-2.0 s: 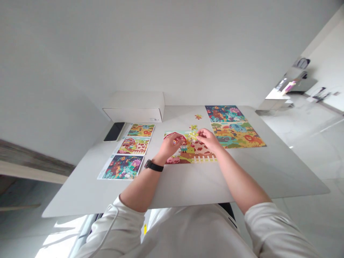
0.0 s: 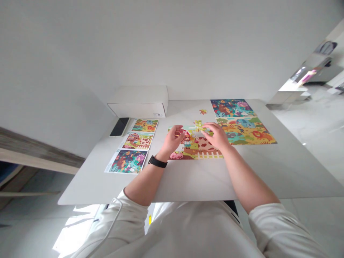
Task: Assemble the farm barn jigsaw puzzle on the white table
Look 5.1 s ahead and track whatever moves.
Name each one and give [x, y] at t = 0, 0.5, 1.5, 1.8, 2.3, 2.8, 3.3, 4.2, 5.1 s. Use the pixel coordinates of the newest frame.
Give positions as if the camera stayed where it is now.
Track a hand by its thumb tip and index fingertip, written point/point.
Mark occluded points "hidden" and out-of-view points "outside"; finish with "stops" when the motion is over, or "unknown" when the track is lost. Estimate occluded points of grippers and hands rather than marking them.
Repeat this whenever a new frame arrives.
yellow and white jigsaw piece: [200, 130] [194, 134] [197, 137] [196, 137] hidden hidden hidden hidden hidden
yellow-green jigsaw piece: [198, 123] [198, 123] [198, 123] [198, 123] [198, 123] [198, 123] [197, 122] [200, 120] [192, 128]
left hand: [184, 134]/[183, 128] [188, 135]/[191, 129] [195, 142]/[196, 137] [195, 142]/[196, 137] [196, 146]/[196, 139] [189, 133]/[191, 131] [186, 132]/[188, 129] [186, 132]/[188, 128] [184, 129]/[184, 134]
right hand: [203, 132]/[200, 129] [198, 136]/[196, 135] [200, 137]/[196, 135] [200, 137]/[195, 135] [203, 132]/[199, 130] [209, 123]/[206, 121] [199, 125]/[199, 122] [201, 117]/[202, 117] [196, 135]/[196, 130]

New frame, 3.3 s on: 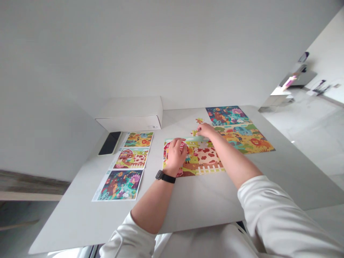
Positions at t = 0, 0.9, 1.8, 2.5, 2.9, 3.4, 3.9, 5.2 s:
yellow-green jigsaw piece: [195, 133] [199, 132] [191, 142] [194, 143] [205, 139] [205, 143] [205, 145] [202, 145]
left hand: [184, 145]/[186, 141] [185, 145]/[186, 140] [183, 142]/[183, 147] [188, 146]/[189, 148] [192, 151]/[194, 147] [197, 155]/[199, 147] [200, 155]/[199, 148] [201, 156]/[200, 149]
right hand: [197, 134]/[197, 131] [199, 128]/[200, 128] [195, 147]/[195, 142] [199, 146]/[195, 142] [208, 141]/[203, 138] [208, 145]/[202, 144] [207, 145]/[202, 144] [203, 149]/[201, 149]

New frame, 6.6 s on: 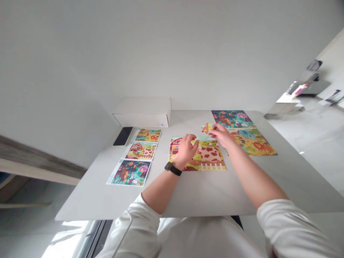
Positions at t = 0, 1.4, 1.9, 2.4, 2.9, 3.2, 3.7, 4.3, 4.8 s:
orange and yellow jigsaw piece: [207, 128] [196, 147] [193, 149] [193, 150] [188, 153] [186, 152] [181, 158] stops
left hand: [197, 141]/[196, 139] [185, 146]/[184, 148] [185, 148]/[181, 149] [185, 148]/[180, 150] [186, 149]/[181, 151] [182, 148]/[179, 150] [175, 154]/[172, 149] [177, 156]/[173, 149] [177, 157]/[173, 149]
right hand: [208, 131]/[212, 129] [198, 148]/[199, 145] [196, 150]/[196, 146] [195, 154]/[193, 148] [194, 157]/[189, 152] [193, 157]/[188, 152] [188, 160]/[183, 159] stops

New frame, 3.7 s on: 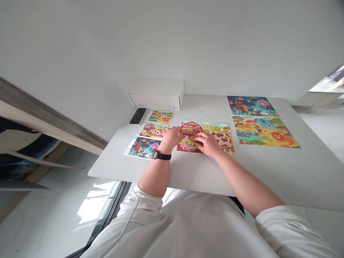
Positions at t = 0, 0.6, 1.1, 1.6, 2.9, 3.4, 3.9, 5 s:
farm barn jigsaw puzzle: [205, 138] [205, 138] [205, 138] [205, 138] [205, 125] [208, 110] [209, 110] [211, 110]
left hand: [184, 136]/[182, 132] [186, 139]/[183, 132] [186, 139]/[183, 132] [186, 138]/[185, 131] [192, 138]/[198, 131] [197, 119]/[202, 116] [202, 120]/[203, 116] [209, 140]/[208, 141]
right hand: [196, 143]/[192, 141] [195, 143]/[191, 141] [195, 144]/[191, 142] [192, 147]/[190, 142] [220, 140]/[214, 137] [221, 123]/[215, 121] [222, 122]/[217, 120] [214, 139]/[211, 141]

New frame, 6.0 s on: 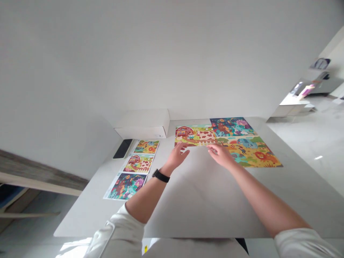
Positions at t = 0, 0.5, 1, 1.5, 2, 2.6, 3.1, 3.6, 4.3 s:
farm barn jigsaw puzzle: [196, 135] [196, 136] [194, 160] [194, 171] [194, 171] [194, 172] [195, 171] [194, 173] [194, 177]
left hand: [189, 150]/[189, 146] [189, 144]/[190, 141] [185, 175]/[187, 166] unknown
right hand: [209, 150]/[205, 148] [200, 145]/[200, 141] [205, 175]/[201, 167] [214, 154]/[213, 151] [209, 151]/[214, 152] [205, 152]/[207, 148] [203, 156]/[204, 149] [201, 158]/[201, 153] [199, 155]/[197, 151]

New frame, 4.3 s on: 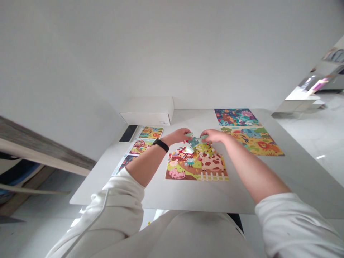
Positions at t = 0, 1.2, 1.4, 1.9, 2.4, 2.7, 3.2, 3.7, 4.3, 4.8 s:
left hand: [194, 141]/[190, 138] [189, 143]/[184, 141] [183, 147]/[180, 139] [168, 155]/[168, 152] [176, 160]/[173, 155] [180, 153]/[178, 146] [180, 175]/[184, 167] [177, 167]/[182, 165] [178, 154]/[182, 151] [181, 157]/[189, 154]
right hand: [202, 142]/[200, 138] [203, 144]/[198, 143] [217, 146]/[213, 143] [227, 157]/[228, 155] [218, 157]/[221, 160] [214, 147]/[214, 149] [220, 176]/[213, 169] [219, 167]/[213, 166] [222, 155]/[214, 152] [211, 152]/[203, 148]

